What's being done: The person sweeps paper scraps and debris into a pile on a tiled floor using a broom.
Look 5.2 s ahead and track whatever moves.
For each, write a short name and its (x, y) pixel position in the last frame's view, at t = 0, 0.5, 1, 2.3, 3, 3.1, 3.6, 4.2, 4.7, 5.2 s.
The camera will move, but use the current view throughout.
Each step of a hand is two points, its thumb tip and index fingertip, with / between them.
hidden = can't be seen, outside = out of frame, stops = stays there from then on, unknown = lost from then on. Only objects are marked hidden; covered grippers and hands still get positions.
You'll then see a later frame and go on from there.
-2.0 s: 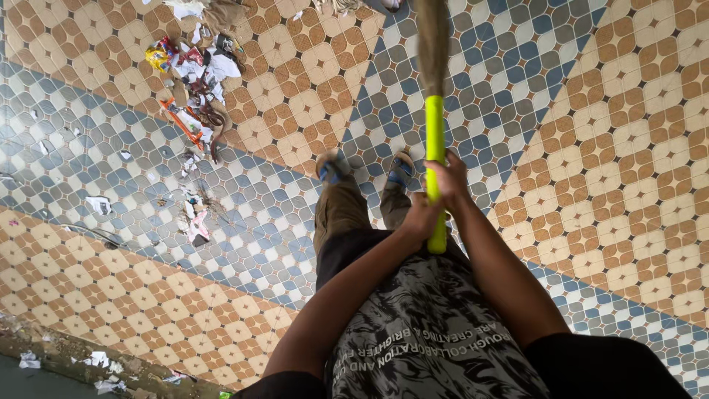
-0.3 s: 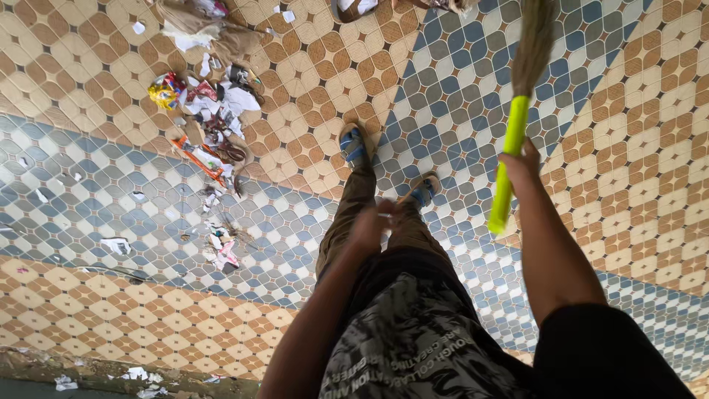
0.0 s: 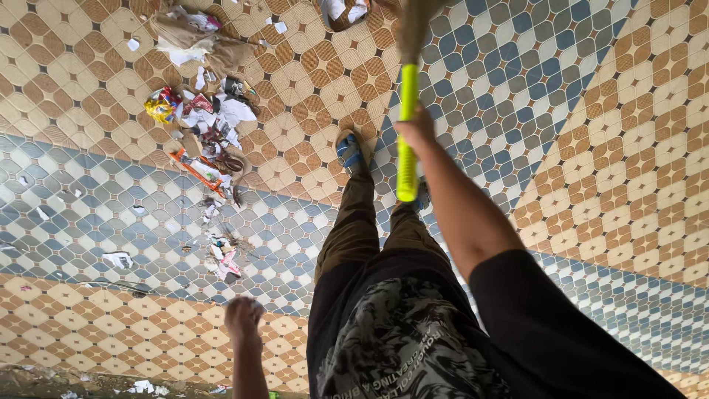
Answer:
grass broom with neon green handle: (409, 75) (375, 73) (471, 146) (441, 198) (437, 113) (481, 117) (458, 87) (332, 44) (471, 135) (346, 62)
tangled bundle of dark and beige rags: (347, 11) (274, 19) outside outside outside outside outside outside outside outside
left hand: (250, 301)/(250, 300) (281, 291)/(285, 281) (282, 296)/(287, 283) (291, 291)/(296, 282) (276, 252)/(279, 240) (275, 249)/(277, 237) (282, 281)/(285, 269) (273, 267)/(276, 252) (289, 266)/(294, 256) (278, 271)/(278, 259)
right hand: (398, 126)/(411, 102) (400, 152)/(404, 123) (458, 200)/(466, 178) (464, 256)/(465, 218) (457, 205)/(463, 165) (483, 207)/(494, 170) (442, 130)/(446, 121) (383, 129)/(383, 91) (464, 192)/(468, 181) (377, 141)/(380, 123)

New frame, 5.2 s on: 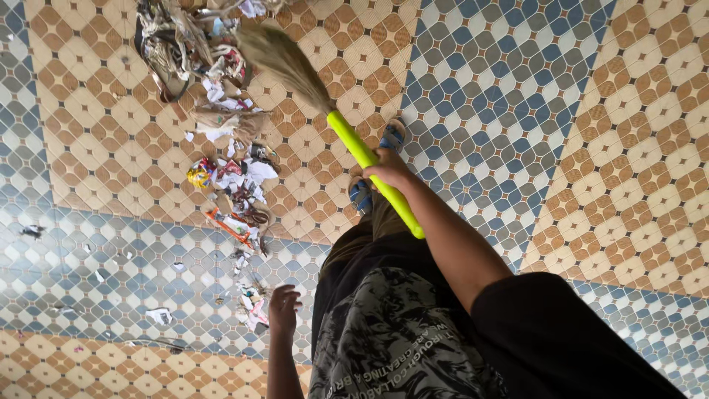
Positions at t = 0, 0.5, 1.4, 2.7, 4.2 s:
grass broom with neon green handle: (335, 119) (496, 81) outside outside outside
crumpled brown paper: hidden outside outside (258, 21) (258, 21)
left hand: (294, 296)/(294, 286) (293, 274)/(298, 265) (294, 221)/(297, 207) (287, 167)/(287, 153) (250, 65)/(253, 69)
right hand: (366, 175)/(368, 161) (479, 143)/(490, 126) (419, 62)/(429, 30) (440, 48)/(450, 15) outside

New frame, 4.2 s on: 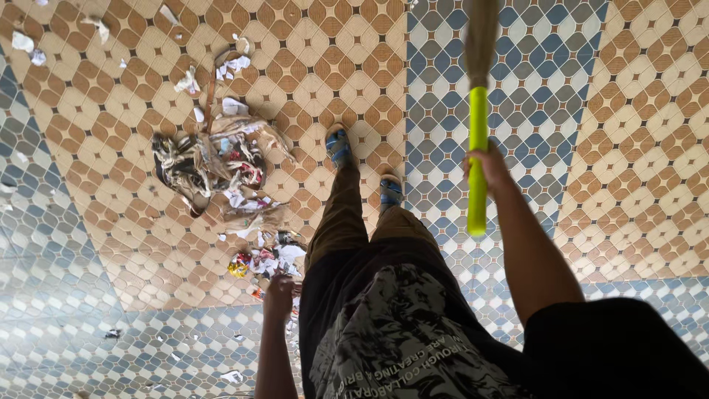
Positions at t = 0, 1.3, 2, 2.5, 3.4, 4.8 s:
grass broom with neon green handle: (479, 95) (442, 60) (263, 61) (486, 39) outside outside
crumpled white paper scrap: hidden outside outside (122, 46) stops
left hand: (290, 279)/(291, 276) (433, 144)/(422, 141) (314, 138)/(310, 137) (475, 100)/(456, 110) (362, 16)/(360, 21) (312, 202)/(307, 198)
right hand: (467, 153)/(472, 142) (420, 129)/(434, 111) (300, 140)/(308, 108) (453, 87)/(458, 88) (351, 30)/outside outside

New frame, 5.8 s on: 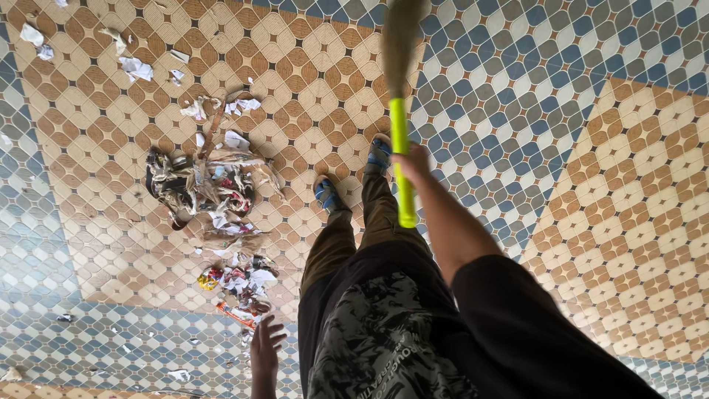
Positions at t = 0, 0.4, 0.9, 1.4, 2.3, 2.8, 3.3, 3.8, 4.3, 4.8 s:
grass broom with neon green handle: (397, 105) (319, 120) (453, 202) (300, 211) (527, 103) (377, 64) (461, 33) (506, 55) (398, 35) (558, 23)
left hand: (262, 322)/(274, 316) (260, 311)/(273, 305) (233, 305)/(239, 298) (246, 352)/(251, 346) (275, 310)/(276, 305) (302, 288)/(293, 280) (305, 265)/(301, 256) (308, 269)/(304, 259) (309, 263)/(303, 255) (319, 267)/(304, 256)
right hand: (392, 158)/(397, 152) (349, 182)/(351, 166) (438, 256)/(448, 241) (319, 258)/(326, 231) (498, 147)/(506, 142) (383, 120)/(388, 104) (472, 119)/(484, 86) (491, 106)/(497, 97) (426, 107)/(430, 72) (529, 78)/(535, 73)

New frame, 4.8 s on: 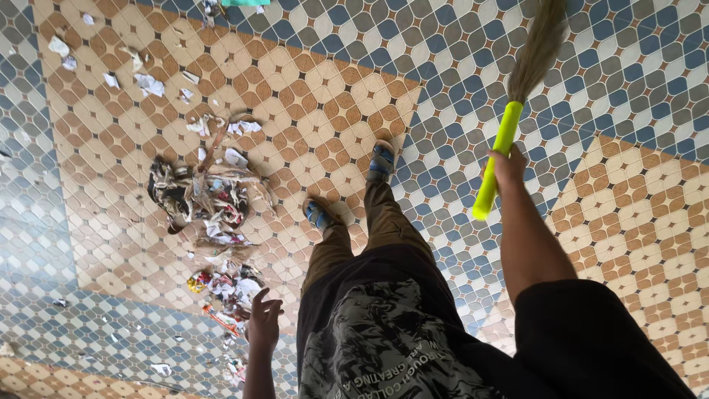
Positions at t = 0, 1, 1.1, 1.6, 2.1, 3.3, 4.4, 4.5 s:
grass broom with neon green handle: (514, 107) (451, 130) (469, 138) (316, 156) (288, 178) (229, 238) (221, 252) (244, 248)
left hand: (278, 303)/(267, 290) (286, 284)/(278, 273) (286, 284)/(278, 273) (283, 293)/(277, 284) (321, 240)/(334, 234) (251, 306)/(250, 275) (204, 317)/(205, 311) (207, 324)/(210, 318)
right hand: (486, 151)/(494, 147) (453, 200)/(470, 169) (466, 201)/(482, 174) (346, 200)/(342, 173) (318, 236)/(320, 215) (255, 265)/(260, 259) (261, 309)/(258, 280) (280, 306)/(279, 279)

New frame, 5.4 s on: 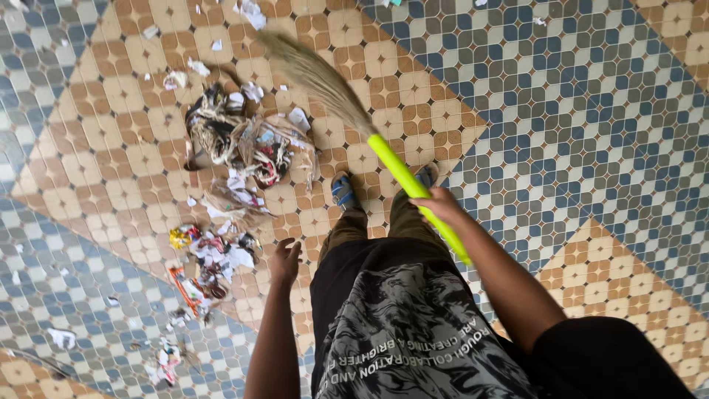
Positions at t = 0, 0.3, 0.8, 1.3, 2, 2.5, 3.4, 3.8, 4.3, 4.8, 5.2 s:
grass broom with neon green handle: (376, 142) (480, 162) (555, 164) (495, 48) (651, 103) (553, 40) (687, 46) outside outside outside outside
left hand: (298, 242)/(294, 239) (309, 226)/(304, 221) (330, 222)/(322, 219) (391, 189)/(378, 184) (418, 169)/(402, 163) (440, 164)/(430, 158) (465, 52)/(451, 52) (430, 88)/(416, 90) (428, 74)/(415, 79) (448, 20)/(434, 25) (461, 45)/(447, 59)
right hand: (410, 203)/(415, 204) (479, 232)/(481, 233) (529, 183)/(530, 186) (500, 110)/(499, 99) (621, 138)/(622, 138) (540, 89)/(541, 82) (667, 103)/(666, 99) (579, 22)/(576, 19) outside outside outside

